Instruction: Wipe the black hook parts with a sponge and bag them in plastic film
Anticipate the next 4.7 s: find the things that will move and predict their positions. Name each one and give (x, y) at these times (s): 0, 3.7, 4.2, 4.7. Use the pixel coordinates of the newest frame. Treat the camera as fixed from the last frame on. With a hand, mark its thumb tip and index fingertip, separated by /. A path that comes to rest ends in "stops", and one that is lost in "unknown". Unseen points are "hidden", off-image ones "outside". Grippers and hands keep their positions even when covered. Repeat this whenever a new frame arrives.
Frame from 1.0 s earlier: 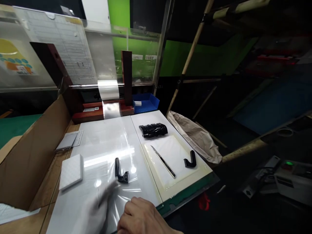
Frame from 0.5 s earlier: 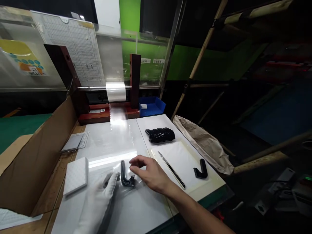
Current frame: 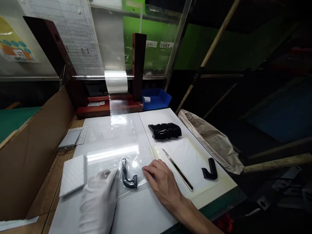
white sponge: (73, 175) outside outside (129, 224)
right hand: (147, 171)/(142, 172) outside outside outside

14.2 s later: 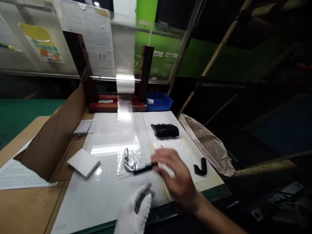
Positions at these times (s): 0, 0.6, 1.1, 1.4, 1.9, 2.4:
black hook part: (127, 165) (127, 165) (127, 165) (132, 193) (132, 193) (129, 192)
black hook part: (144, 169) (130, 146) (130, 145) (137, 166) (134, 166) (133, 165)
clear plastic film: (129, 155) (129, 155) (129, 157) (136, 180) (135, 182) (132, 182)
slim metal knife: (162, 148) (162, 148) (162, 148) (162, 148) (168, 156) (140, 133)
left hand: (146, 191)/(148, 183) (121, 179)/(121, 168) (118, 173)/(116, 179) unknown
right hand: (150, 151)/(145, 150) (123, 136)/(124, 134) (138, 171)/(137, 174) (149, 197)/(147, 198) (164, 156)/(166, 157) (141, 134)/(140, 133)

